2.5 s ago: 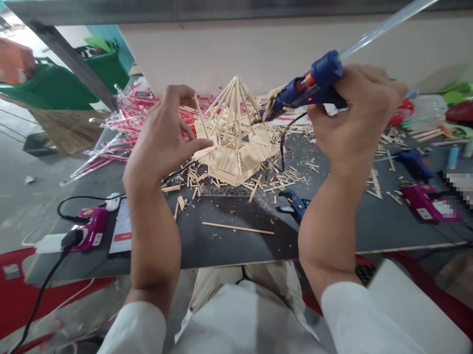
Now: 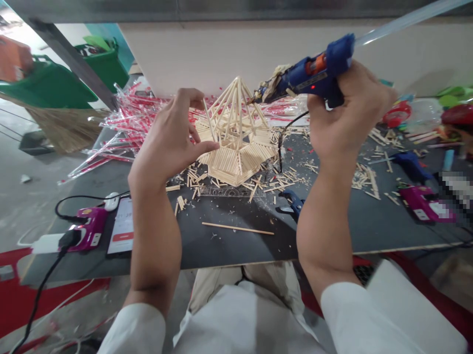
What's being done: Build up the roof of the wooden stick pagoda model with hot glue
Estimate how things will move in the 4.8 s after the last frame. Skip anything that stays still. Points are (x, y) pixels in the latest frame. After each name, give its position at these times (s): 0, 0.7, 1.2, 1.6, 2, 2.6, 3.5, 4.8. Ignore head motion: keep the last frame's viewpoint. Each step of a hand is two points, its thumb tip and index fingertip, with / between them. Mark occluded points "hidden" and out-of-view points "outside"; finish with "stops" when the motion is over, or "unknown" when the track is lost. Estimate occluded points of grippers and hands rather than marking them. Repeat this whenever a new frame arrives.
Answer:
blue hot glue gun with orange trigger: (310, 75) (312, 69) (310, 67) (323, 73) (306, 91) (303, 93) (303, 95) (348, 76)
left hand: (220, 147)/(212, 104) (222, 148)/(211, 102) (223, 147)/(213, 104) (224, 147)/(213, 103) (224, 149)/(211, 106) (224, 150)/(210, 105) (223, 153)/(212, 114) (220, 152)/(212, 113)
right hand: (312, 109)/(312, 67) (310, 104)/(315, 62) (305, 98)/(311, 63) (303, 101)/(318, 71) (306, 113)/(306, 80) (311, 109)/(307, 93) (311, 110)/(307, 91) (327, 103)/(341, 80)

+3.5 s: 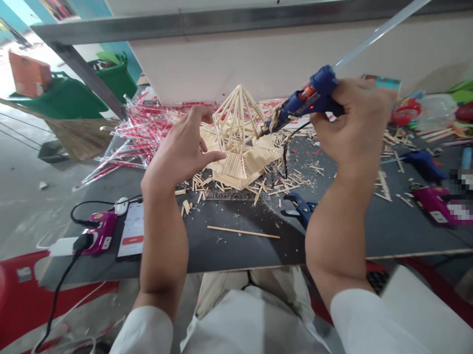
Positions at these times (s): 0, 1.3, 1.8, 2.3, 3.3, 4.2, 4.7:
blue hot glue gun with orange trigger: (305, 99) (350, 79) (322, 145) (318, 157) (335, 171) stops
short wooden stick: (217, 132) (218, 132) (221, 126) (244, 121) (242, 130) (241, 139) (255, 120)
left hand: (227, 158)/(216, 121) (224, 157)/(216, 120) (232, 152)/(220, 108) (252, 145)/(250, 93) (242, 129)/(240, 134) (236, 130)/(233, 139) (230, 129)/(231, 129)
right hand: (313, 114)/(309, 95) (330, 106)/(343, 84) (314, 155)/(332, 157) (318, 142)/(325, 144) (234, 139)/(241, 139) (245, 161)/(231, 113) (256, 149)/(249, 98)

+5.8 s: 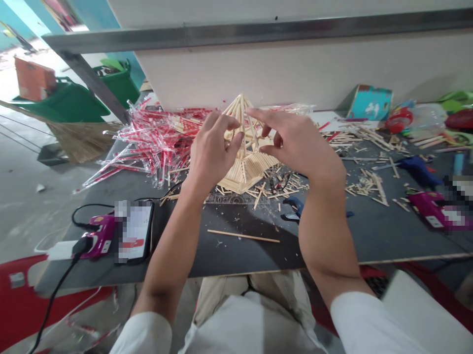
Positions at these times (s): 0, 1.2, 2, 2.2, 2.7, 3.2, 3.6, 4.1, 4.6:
short wooden stick: (253, 131) (252, 129) (251, 127) stops
left hand: (239, 136)/(240, 130) (230, 137)/(245, 117) (233, 137)/(245, 119) (234, 137)/(247, 120) (234, 136)/(243, 112) stops
right hand: (255, 150)/(245, 113) (259, 148)/(244, 112) (260, 151)/(245, 110) (257, 143)/(256, 106) (250, 129)/(253, 135) (251, 130)/(251, 135) (255, 105)/(258, 107) (248, 99)/(247, 108) (246, 110)/(252, 111)

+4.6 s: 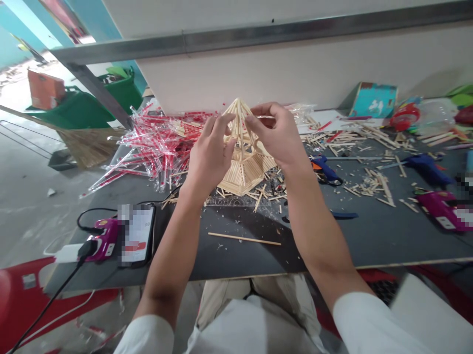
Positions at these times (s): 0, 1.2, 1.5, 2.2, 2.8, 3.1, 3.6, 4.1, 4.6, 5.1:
left hand: (230, 140)/(237, 118) (220, 137)/(230, 115) (234, 138)/(237, 134) (242, 160)/(239, 131) (241, 156)/(235, 139) (239, 156)/(235, 149) stops
right hand: (242, 114)/(249, 114) (240, 158)/(235, 108) (241, 158)/(242, 117) (241, 156)/(239, 126) (243, 154)/(239, 129) (240, 159)/(234, 115) (246, 147)/(240, 137) (243, 144)/(239, 125) (240, 134)/(238, 118) (239, 138)/(234, 114)

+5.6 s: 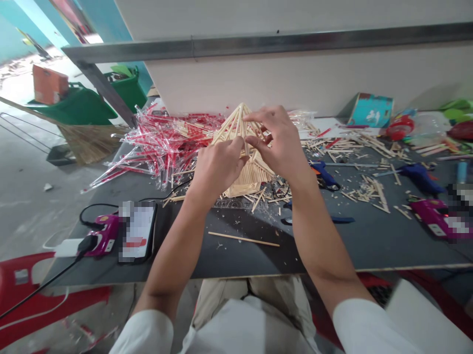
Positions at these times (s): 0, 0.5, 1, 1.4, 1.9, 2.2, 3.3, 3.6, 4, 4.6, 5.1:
right hand: (244, 140)/(241, 120) (243, 140)/(241, 128) (243, 142)/(238, 119) (244, 140)/(241, 126) (245, 139)/(240, 122) (244, 136)/(242, 133) (243, 137)/(248, 136) (244, 128)/(247, 129) (251, 131)/(247, 135) (249, 133)/(246, 133) (247, 119)/(243, 121)

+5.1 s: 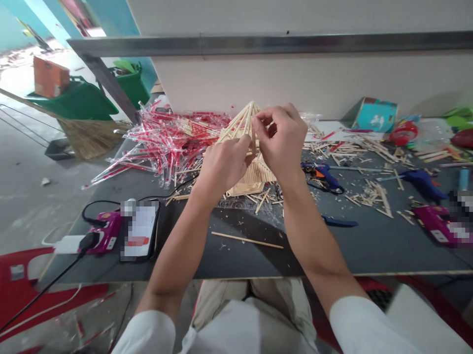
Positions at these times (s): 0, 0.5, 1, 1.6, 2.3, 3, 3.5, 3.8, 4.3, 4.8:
left hand: (247, 156)/(246, 148) (248, 156)/(248, 149) (251, 157)/(249, 150) (251, 157)/(249, 151) (248, 156)/(247, 151) (245, 152)/(249, 150) (243, 152)/(248, 150) (247, 151)/(248, 152) (222, 142)/(223, 142) (246, 141)/(241, 129)
right hand: (258, 119)/(253, 121) (256, 117)/(253, 125) (294, 128)/(295, 139) (271, 142)/(260, 149) (266, 149)/(266, 151) (258, 148)/(256, 156) (261, 143)/(261, 151) (277, 138)/(275, 141) (279, 155)/(276, 160) (259, 131)/(255, 131)

